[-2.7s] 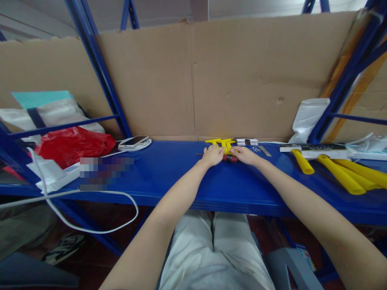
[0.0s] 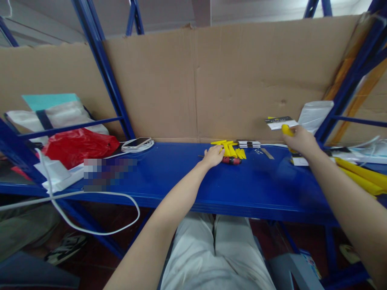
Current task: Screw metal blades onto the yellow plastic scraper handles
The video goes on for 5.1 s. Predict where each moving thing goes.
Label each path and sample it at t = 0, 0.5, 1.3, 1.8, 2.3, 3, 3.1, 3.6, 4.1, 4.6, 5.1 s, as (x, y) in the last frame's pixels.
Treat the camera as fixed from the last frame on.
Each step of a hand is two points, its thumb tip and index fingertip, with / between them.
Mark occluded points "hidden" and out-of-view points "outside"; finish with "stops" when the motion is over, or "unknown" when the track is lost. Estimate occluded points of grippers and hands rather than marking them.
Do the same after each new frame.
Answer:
yellow plastic scraper handle: (289, 135) (233, 136) (227, 148) (207, 143) (200, 143) (205, 143) (205, 143) (207, 144) (206, 147) (209, 151) (210, 153)
black and white packaging card: (281, 122) (223, 131) (225, 138) (222, 139) (240, 135) (255, 135) (256, 135) (248, 141) stops
left hand: (223, 149)/(225, 147) (223, 138)/(223, 133) (223, 134)/(227, 136) (203, 128)/(211, 130) (203, 139)/(202, 137) (206, 139)/(208, 137) (206, 139)/(208, 137) (207, 140)/(210, 138) (208, 142)/(208, 140) (213, 146)/(206, 140) (216, 147)/(212, 144)
right hand: (282, 136)/(289, 130) (234, 142)/(234, 133) (231, 138)/(230, 136) (231, 135)/(235, 143) (250, 137)/(253, 135) unknown

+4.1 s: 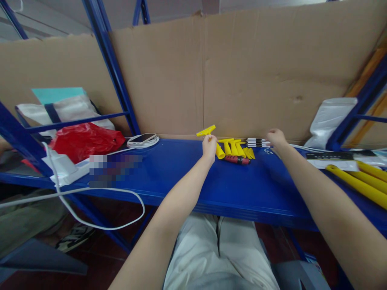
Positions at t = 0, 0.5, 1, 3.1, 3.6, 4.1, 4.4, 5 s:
yellow plastic scraper handle: (215, 145) (216, 149) (218, 152) hidden hidden (219, 154) stops
red and black screwdriver: (232, 159) (232, 159) (232, 159) (256, 132) stops
left hand: (216, 140)/(215, 138) (221, 145)/(212, 137) (224, 146)/(219, 143) unknown
right hand: (265, 137)/(264, 131) (248, 150)/(247, 154) (238, 163)/(240, 161) (281, 114)/(274, 122) (280, 119)/(279, 125) (277, 119)/(276, 130) (275, 122)/(275, 129) (280, 121)/(280, 129)

